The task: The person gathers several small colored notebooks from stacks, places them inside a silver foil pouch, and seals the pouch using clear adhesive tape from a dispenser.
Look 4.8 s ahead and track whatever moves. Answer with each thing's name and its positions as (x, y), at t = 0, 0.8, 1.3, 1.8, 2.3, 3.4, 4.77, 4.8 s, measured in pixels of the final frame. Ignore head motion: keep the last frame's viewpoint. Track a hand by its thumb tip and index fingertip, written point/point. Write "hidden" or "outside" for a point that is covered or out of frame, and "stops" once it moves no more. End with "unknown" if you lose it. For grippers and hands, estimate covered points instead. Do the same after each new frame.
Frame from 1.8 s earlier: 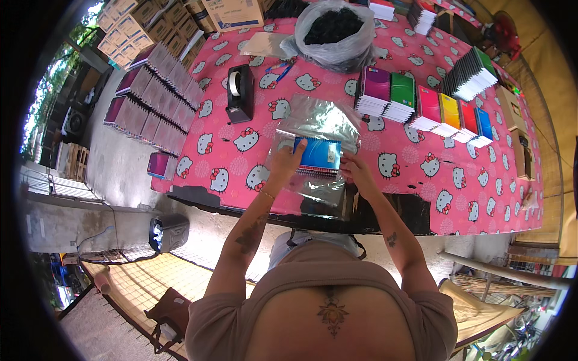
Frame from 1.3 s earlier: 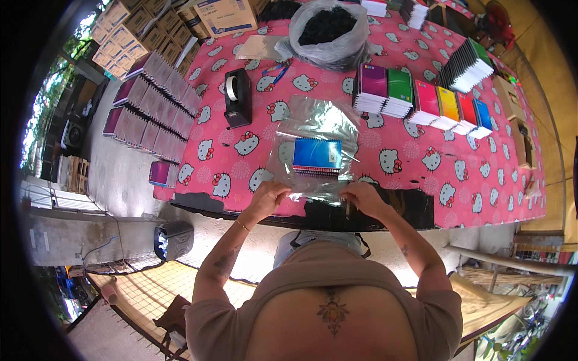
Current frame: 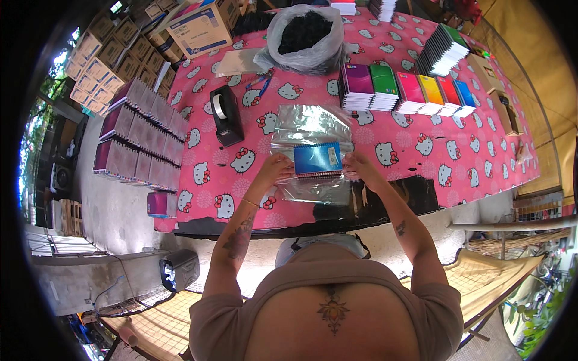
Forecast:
clear shiny plastic wrapping sheet: (314, 163) (314, 154) (315, 151) (314, 157) (312, 162) (312, 160) (317, 166) (317, 166)
left hand: (288, 160)/(290, 161) (306, 126)/(304, 125) (310, 126)/(309, 123) (315, 158)/(318, 151) (316, 166)/(319, 153) (217, 147)/(216, 148) (287, 164)/(285, 150) (283, 163)/(281, 149)
right hand: (348, 155)/(345, 160) (309, 190)/(307, 169) (313, 189)/(308, 169) (309, 186)/(308, 166) (342, 167)/(350, 144) (325, 176)/(323, 159) (330, 127)/(322, 134) (331, 135)/(323, 131)

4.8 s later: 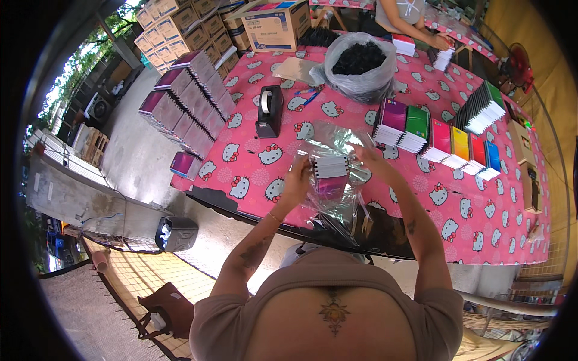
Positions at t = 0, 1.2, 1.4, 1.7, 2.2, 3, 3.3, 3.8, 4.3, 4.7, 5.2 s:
clear shiny plastic wrapping sheet: (331, 180) (319, 180) (321, 181) (327, 180) (328, 181) (328, 187) (331, 184) (325, 180) (322, 181) (329, 183) (337, 174)
left hand: (303, 169)/(305, 155) (275, 138)/(277, 136) (307, 162)/(313, 153) (309, 160)/(315, 156) (334, 156)/(332, 135) (322, 176)/(324, 166) (327, 163)/(325, 159) (287, 133)/(284, 127) (256, 133)/(257, 134) (331, 164)/(328, 153) (339, 178)/(340, 147)
right hand: (350, 155)/(346, 151) (316, 178)/(320, 161) (312, 180)/(314, 163) (340, 176)/(348, 151) (332, 192)/(329, 169) (334, 182)/(333, 169) (334, 177)/(335, 158) (334, 170)/(344, 153) (335, 169)/(345, 154) (337, 169)/(348, 154) (343, 166)/(351, 155)

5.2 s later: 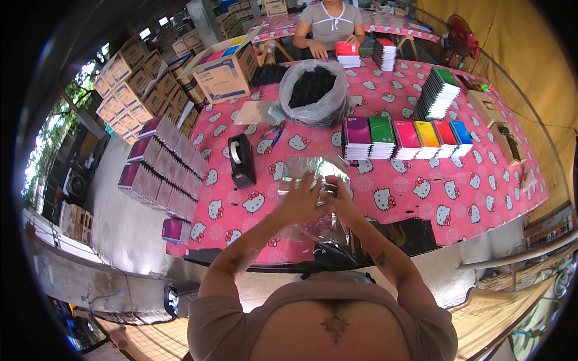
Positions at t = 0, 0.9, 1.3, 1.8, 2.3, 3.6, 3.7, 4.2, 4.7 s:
stack of small spiral notebooks: (321, 200) (315, 204) (313, 211) (315, 213) (317, 212) (317, 220) (320, 220) (313, 214) (316, 212)
clear shiny plastic wrapping sheet: (320, 203) (315, 205) (307, 212) (308, 215) (316, 214) (317, 219) (320, 219) (310, 214) (313, 213)
left hand: (323, 205)/(315, 176) (295, 200)/(293, 190) (233, 168)/(233, 171) (275, 201)/(278, 195) (305, 202)/(309, 198) (311, 215)/(312, 203) (314, 212)/(312, 197) (239, 175)/(235, 174) (232, 181)/(230, 183)
right hand: (323, 193)/(328, 181) (327, 199)/(323, 186) (303, 219)/(302, 207) (303, 221)/(303, 207) (334, 223)/(335, 200) (321, 217)/(321, 198) (321, 213)/(322, 196) (320, 207)/(323, 194) (323, 207)/(327, 193)

